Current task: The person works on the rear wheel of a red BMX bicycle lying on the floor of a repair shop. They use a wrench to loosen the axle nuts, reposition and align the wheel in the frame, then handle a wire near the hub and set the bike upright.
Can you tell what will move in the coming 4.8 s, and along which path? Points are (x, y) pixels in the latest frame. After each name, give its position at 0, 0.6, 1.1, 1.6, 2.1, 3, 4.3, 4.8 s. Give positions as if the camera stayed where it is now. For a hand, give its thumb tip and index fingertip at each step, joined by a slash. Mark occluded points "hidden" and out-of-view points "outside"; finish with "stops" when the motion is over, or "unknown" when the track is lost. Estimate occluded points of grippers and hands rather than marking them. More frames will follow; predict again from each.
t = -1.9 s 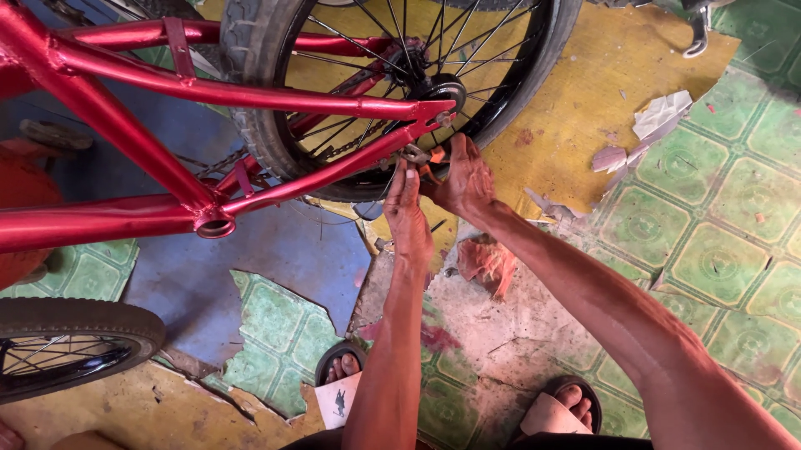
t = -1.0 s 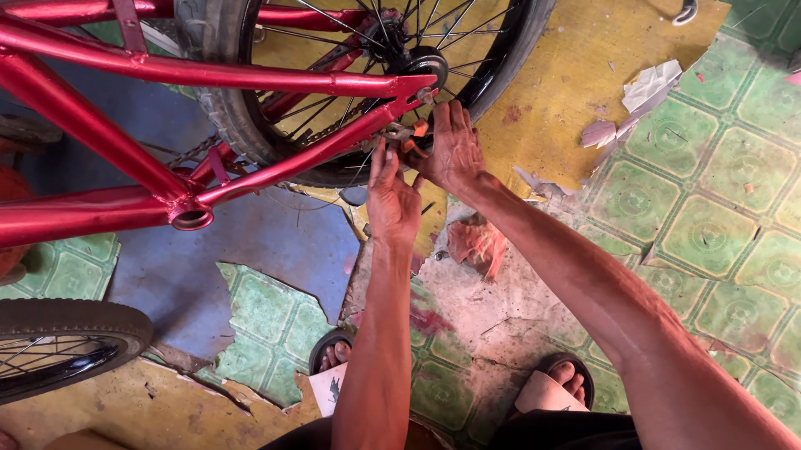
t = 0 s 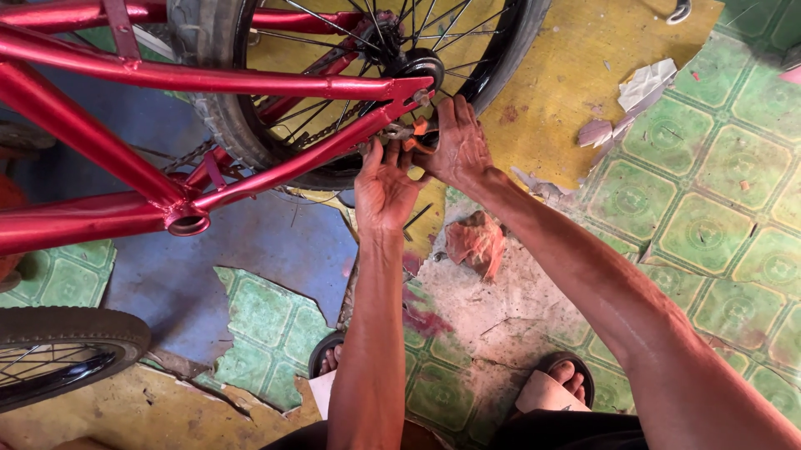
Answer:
left hand: (372, 142)/(375, 124) (372, 137)/(386, 122) (370, 138)/(372, 127) (372, 136)/(378, 121) (370, 138)/(373, 118) (371, 140)/(376, 129) (423, 132)/(391, 152) (424, 132)/(404, 149)
right hand: (402, 149)/(432, 93) (408, 158)/(431, 98) (411, 136)/(424, 111) (405, 131)/(420, 110) (409, 130)/(421, 117) (397, 162)/(418, 116) (414, 151)/(423, 108) (421, 164)/(440, 123)

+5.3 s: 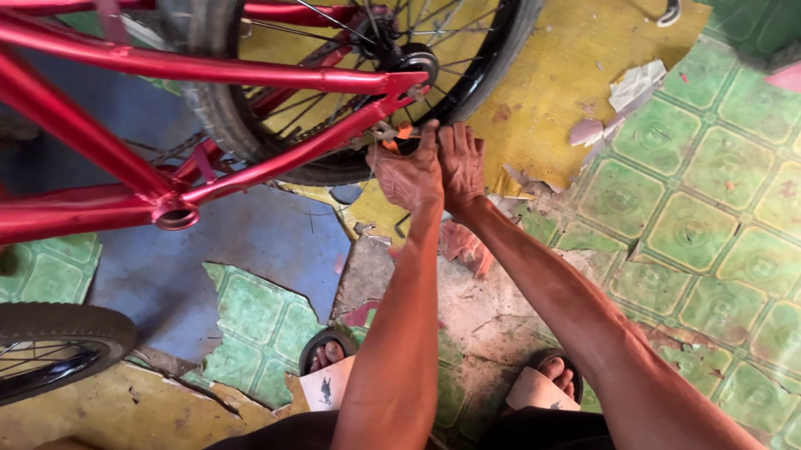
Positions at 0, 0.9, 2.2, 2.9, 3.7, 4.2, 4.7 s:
small silver wrench: hidden hidden hidden hidden (409, 146) (392, 138) (401, 127)
left hand: (441, 115)/(389, 133) (445, 117)/(420, 171) (441, 133)/(413, 174) (441, 134)/(412, 171) (436, 132)/(413, 171) (429, 147)/(412, 172) (435, 134)/(408, 160)
right hand: (416, 158)/(429, 114) (403, 146)/(428, 83) (452, 229)/(441, 216) (447, 261)/(445, 246) (423, 158)/(416, 142) (395, 137)/(404, 137) (393, 124)/(414, 124)

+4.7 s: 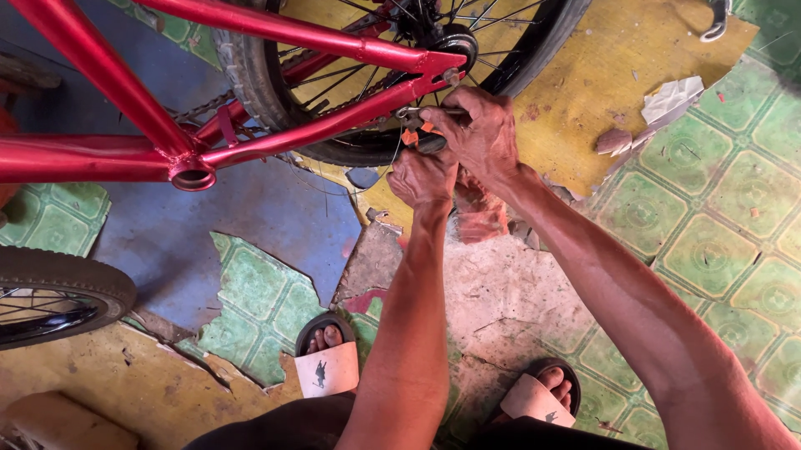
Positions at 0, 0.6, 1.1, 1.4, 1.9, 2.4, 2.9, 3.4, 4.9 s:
small silver wrench: (428, 111) (416, 118) (422, 115) (427, 107) (419, 115) (442, 132) hidden hidden (495, 159)
crumpled orange rag: (481, 212) (481, 212) (481, 212) (481, 212) (481, 212) (481, 212) (481, 212) (481, 212) (487, 185)
left hand: (460, 124)/(428, 149) (453, 140)/(433, 158) (463, 130)/(430, 159) (462, 124)/(431, 146) (456, 136)/(426, 156) (455, 124)/(436, 158) (465, 128)/(428, 157) (439, 138)/(406, 160) (446, 143)/(416, 180)
right hand: (420, 107)/(441, 109) (413, 114)/(430, 124) (430, 109)/(445, 117) (432, 106)/(446, 109) (430, 115)/(435, 118) (453, 121)/(457, 138) (448, 161)/(462, 130) (448, 139)/(448, 122) (512, 163)/(496, 150)

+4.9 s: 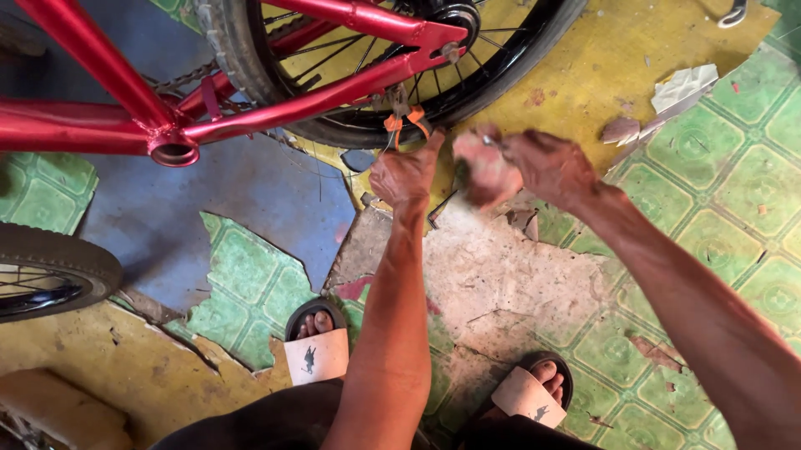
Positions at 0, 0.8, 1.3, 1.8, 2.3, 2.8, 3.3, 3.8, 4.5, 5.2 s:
orange-handled pliers: (405, 121) (406, 122) (408, 122) (404, 125) (405, 117) (400, 121) (411, 128) (509, 168) (545, 179) (545, 179)
small silver wrench: (496, 144) (414, 93) (411, 88) (406, 97) (492, 144) (487, 235) stops
crumpled orange rag: (486, 169) (508, 113) (507, 115) (499, 119) (481, 124) (519, 209) stops
left hand: (446, 126)/(413, 164) (444, 129)/(417, 165) (447, 134)/(418, 166) (441, 131)/(417, 164) (418, 133)/(401, 132) (399, 141)/(392, 156) (409, 161)/(399, 168) (461, 195)/(461, 197) (534, 103)/(494, 107) outside
right hand: (513, 149)/(497, 135) (429, 93)/(429, 95) (428, 89)/(432, 91) (415, 102)/(417, 106) (473, 163)/(486, 141) (406, 138)/(434, 124) (423, 136)/(440, 134) (526, 180)/(549, 189) (437, 215)/(427, 202) (467, 166)/(455, 155)

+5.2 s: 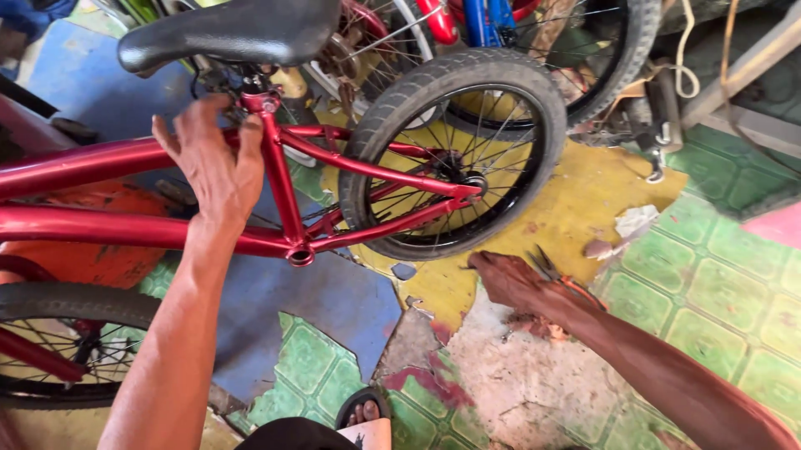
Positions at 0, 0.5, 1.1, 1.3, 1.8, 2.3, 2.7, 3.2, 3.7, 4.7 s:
red BMX bicycle: (288, 219) (282, 222) (248, 214) (251, 223) (249, 225) (262, 215) (229, 223) (264, 237) (278, 290) (312, 368)
black hex key: hidden hidden hidden (495, 85) hidden hidden hidden hidden (453, 188) (526, 405)
left hand: (248, 120)/(223, 102) (268, 129)/(236, 108) (258, 125)/(229, 106) (257, 122)/(224, 99) (239, 140)/(190, 86) unknown
right hand: (492, 276)/(482, 268) (493, 221)/(484, 213) (517, 116)/(511, 122) (485, 93)/(480, 81) outside/(354, 6) outside/(327, 13) outside/(340, 4) (346, 39)/(385, 58) (399, 199)/(396, 193) (498, 423)/(478, 373)

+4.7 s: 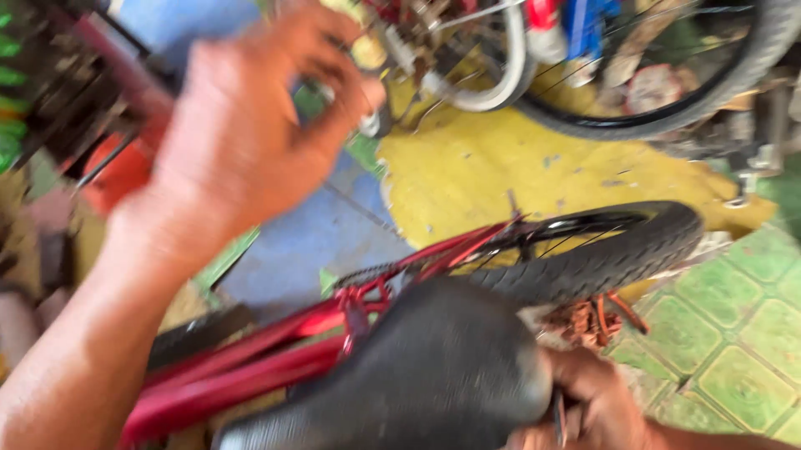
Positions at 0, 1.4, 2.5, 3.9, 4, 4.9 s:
red BMX bicycle: (357, 331) (397, 308) stops
black hex key: (558, 413) (638, 212) (470, 181) hidden hidden hidden
left hand: (369, 94)/(350, 44) (498, 228)/(494, 230) (487, 211)/(492, 192) (459, 260)/(476, 250) (453, 260)/(477, 257) (471, 261)/(481, 254)
right hand: (532, 424)/(519, 374) (659, 228)/(650, 213) (484, 186)/(488, 184) (760, 324)/(752, 315) (743, 336)/(733, 325) (677, 381)/(689, 359)

